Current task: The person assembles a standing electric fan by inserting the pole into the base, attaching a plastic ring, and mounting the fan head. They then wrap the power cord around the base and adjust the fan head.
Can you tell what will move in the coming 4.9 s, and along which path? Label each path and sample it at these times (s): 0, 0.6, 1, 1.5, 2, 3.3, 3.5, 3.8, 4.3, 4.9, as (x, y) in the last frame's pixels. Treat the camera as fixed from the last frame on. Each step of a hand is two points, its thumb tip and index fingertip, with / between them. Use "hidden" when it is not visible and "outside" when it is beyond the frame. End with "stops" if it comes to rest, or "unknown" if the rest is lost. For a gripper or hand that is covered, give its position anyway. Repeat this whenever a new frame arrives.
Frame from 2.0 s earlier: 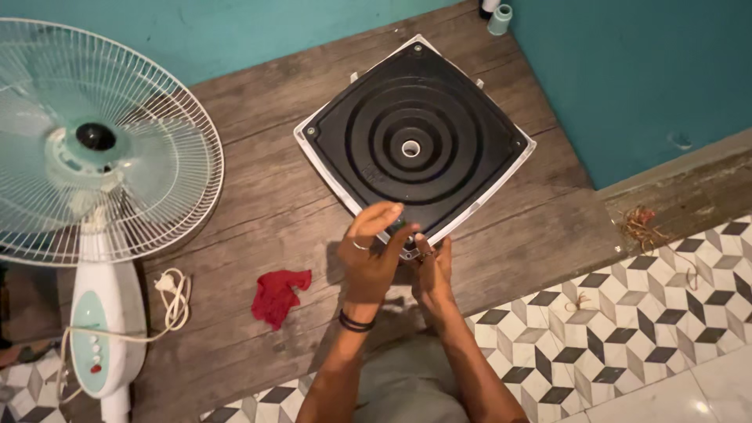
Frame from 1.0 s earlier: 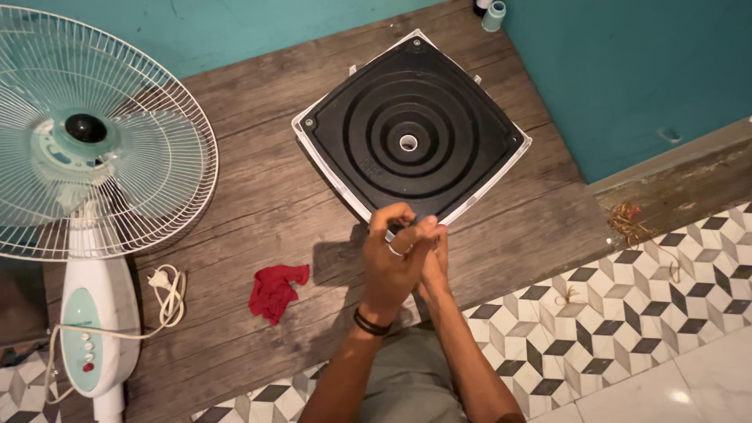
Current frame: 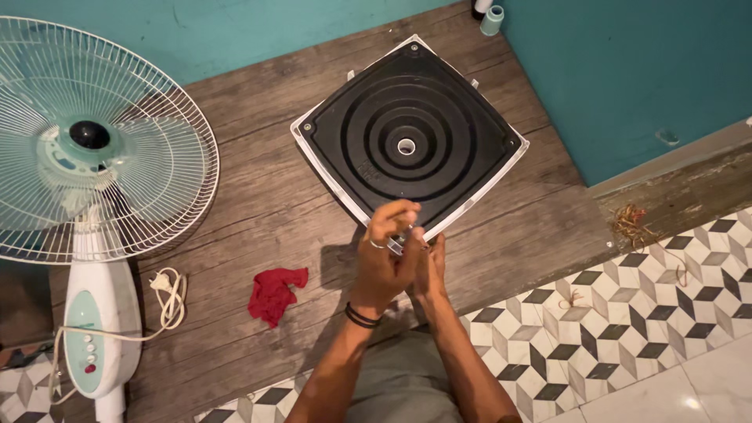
green-handled screwdriver: (403, 231) (400, 237) (403, 236) (405, 236) (408, 235) hidden hidden hidden (402, 217) (403, 216)
left hand: (422, 231)/(409, 217) (423, 232)/(409, 221) (425, 229)/(425, 214) (437, 237)/(432, 218) (427, 236)/(415, 215) (424, 227)/(410, 211) (420, 230)/(418, 211) (436, 238)/(419, 214) (423, 235)/(421, 211) (422, 236)/(426, 210)

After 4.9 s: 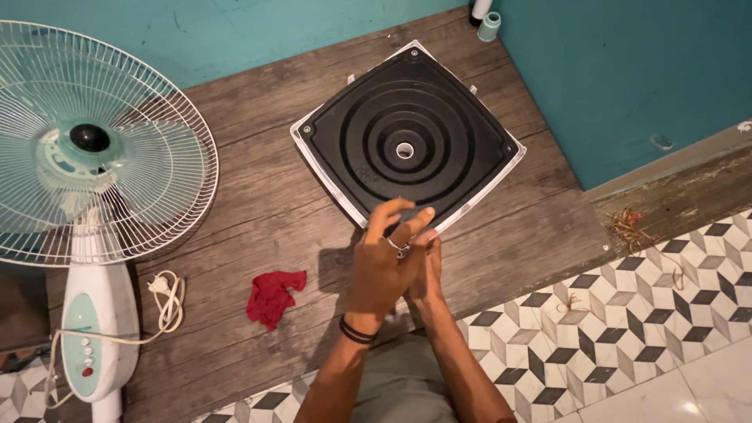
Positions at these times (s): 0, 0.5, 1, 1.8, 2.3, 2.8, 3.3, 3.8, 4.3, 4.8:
green-handled screwdriver: (405, 217) (402, 220) (400, 231) (392, 234) (386, 232) (371, 222) (417, 272) (504, 237) (515, 198) (485, 131)
left hand: (424, 238)/(428, 212) (417, 232)/(423, 218) (416, 236)/(415, 226) (416, 233)/(411, 215) (411, 234)/(402, 222) (388, 221)/(378, 200) (428, 281)/(406, 273) (442, 286)/(432, 282) (450, 251)/(443, 245) (408, 196)/(399, 191)
right hand: (418, 228)/(413, 227) (412, 234)/(412, 224) (413, 234)/(421, 224) (417, 237)/(423, 228) (416, 234)/(423, 226) (416, 233)/(421, 226) (443, 254)/(420, 250) (478, 251)/(497, 237) (485, 251)/(502, 220) (493, 199)/(490, 192)

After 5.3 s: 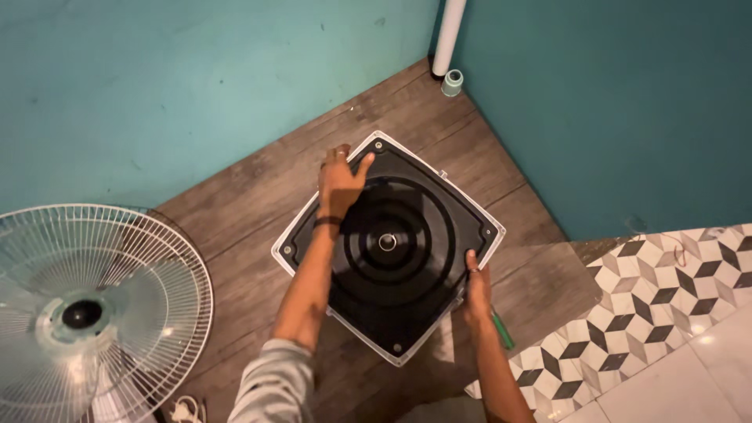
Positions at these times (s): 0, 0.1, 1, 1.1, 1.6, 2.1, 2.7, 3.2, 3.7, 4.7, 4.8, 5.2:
square white fan base with black underside: (388, 244) (391, 245) (343, 171) (337, 158) (340, 168) (355, 215) (367, 269) (367, 276) (337, 264) (327, 209) (326, 208) (320, 210)
left hand: (371, 156)/(348, 147) (380, 148)/(354, 146) (232, 136)/(226, 131) (220, 151)/(215, 140) (228, 209)/(233, 179) (231, 242)/(235, 220) (293, 318)/(283, 307) (293, 315)/(287, 308) (267, 251)/(258, 252) (398, 247)/(384, 220) (398, 239)/(383, 218) (415, 178)/(398, 177)
right hand: (472, 253)/(470, 245) (479, 244)/(467, 243) (434, 150)/(451, 124) (424, 144)/(443, 115) (419, 166)/(436, 131) (477, 192)/(457, 180) (459, 272)/(458, 256) (444, 304)/(451, 287) (382, 327)/(398, 313) (471, 240)/(469, 231) (477, 231)/(477, 219) (476, 226)/(479, 212)

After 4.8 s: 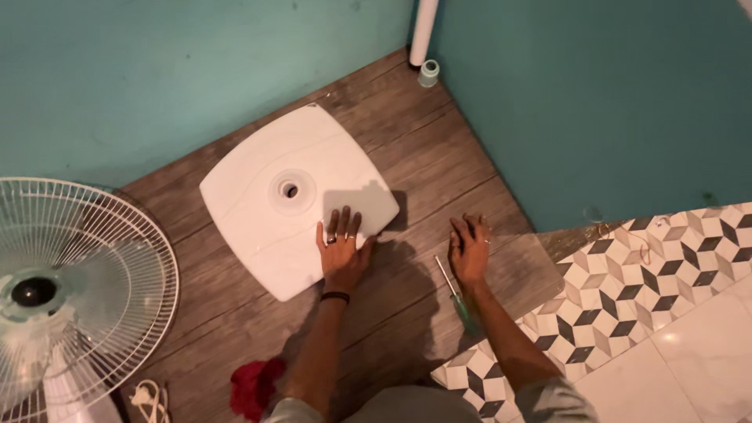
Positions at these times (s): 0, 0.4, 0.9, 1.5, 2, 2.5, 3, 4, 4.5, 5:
white fan pole with metal tip: (423, 29) (423, 29) (423, 29) outside (462, 94) (366, 287) (359, 359) (382, 379) (412, 340) (410, 305)
mint green plastic ring: (429, 73) (429, 73) (429, 73) (424, 65) (412, 192) (398, 359) (346, 411) (318, 368) stops
red cloth: (255, 387) (255, 387) (255, 387) (255, 387) (255, 387) (255, 387) (255, 387) (261, 403) (421, 384) (414, 336)
left hand: (370, 237)/(356, 214) (391, 174)/(374, 172) (439, 80)/(422, 49) (430, 65)/(431, 55) (438, 169)/(433, 161) (411, 353)/(413, 354) (359, 389)/(348, 368) (282, 410)/(269, 404) (430, 420)/(427, 408) (430, 380)/(427, 348)
right hand: (452, 232)/(453, 220) (451, 227)/(455, 212) (454, 232)/(458, 216) (456, 228)/(459, 212) (454, 230)/(455, 212) (437, 267)/(434, 253) (379, 352)/(377, 342) (393, 371)/(387, 368) (429, 350)/(403, 343) (427, 339)/(409, 328)

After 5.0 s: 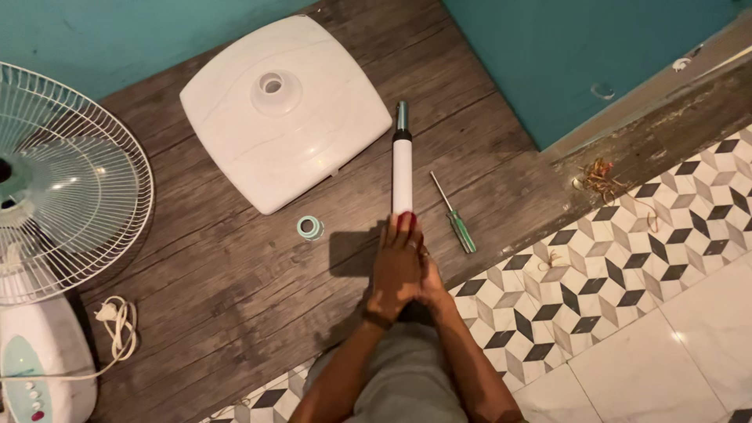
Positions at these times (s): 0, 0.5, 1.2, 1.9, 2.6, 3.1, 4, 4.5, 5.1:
white fan pole with metal tip: (402, 186) (403, 207) (392, 197) (408, 212) (405, 216) (404, 192) (403, 177) (403, 211) (405, 182)
red cloth: (407, 223) (405, 147) (388, 251) (405, 163) (400, 152) (404, 216) (405, 193) (397, 172) (406, 199)
left hand: (420, 255)/(417, 221) (409, 164)/(414, 149) (393, 277)/(397, 249) (409, 182)/(416, 164) (411, 173)/(412, 154) (411, 241)/(416, 219) (413, 216)/(416, 195) (412, 189)/(413, 170) (415, 226)/(418, 202)
right hand: (421, 247)/(404, 240) (417, 237)/(389, 246) (409, 247)/(396, 230) (404, 267)/(420, 236) (393, 277)/(418, 246) (380, 289)/(412, 250) (393, 274)/(407, 249) (397, 276)/(420, 251) (394, 282)/(410, 255)

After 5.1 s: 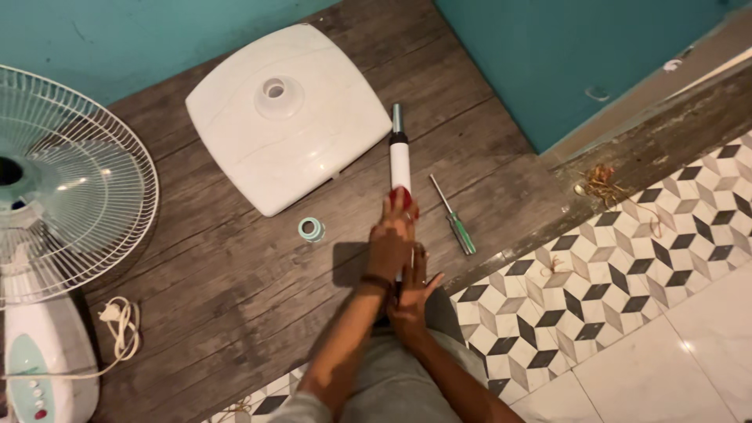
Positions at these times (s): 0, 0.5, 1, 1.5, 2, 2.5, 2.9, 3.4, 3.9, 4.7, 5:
white fan pole with metal tip: (401, 182) (400, 207) (395, 202) (393, 191) (399, 177) (400, 185) (402, 195) (396, 195) (396, 189) (402, 203) (397, 187)
red cloth: (402, 200) (396, 161) (393, 182) (385, 257) (391, 238) (398, 247) (398, 165) (394, 177) (392, 248) (399, 165) (394, 227)
left hand: (411, 227)/(414, 203) (407, 179)/(407, 165) (403, 200)/(408, 184) (394, 287)/(400, 259) (399, 263)/(403, 241) (406, 276)/(413, 252) (409, 178)/(402, 150) (401, 190)/(402, 172) (403, 275)/(406, 250) (408, 182)/(412, 163) (402, 249)/(410, 229)
right hand: (391, 282)/(406, 255) (387, 279)/(402, 250) (386, 284)/(412, 251) (393, 279)/(405, 250) (395, 265)/(411, 240) (401, 266)/(411, 248) (399, 274)/(409, 246) (399, 280)/(411, 264) (401, 274)/(408, 264) (404, 286)/(408, 264) (398, 281)/(404, 264)

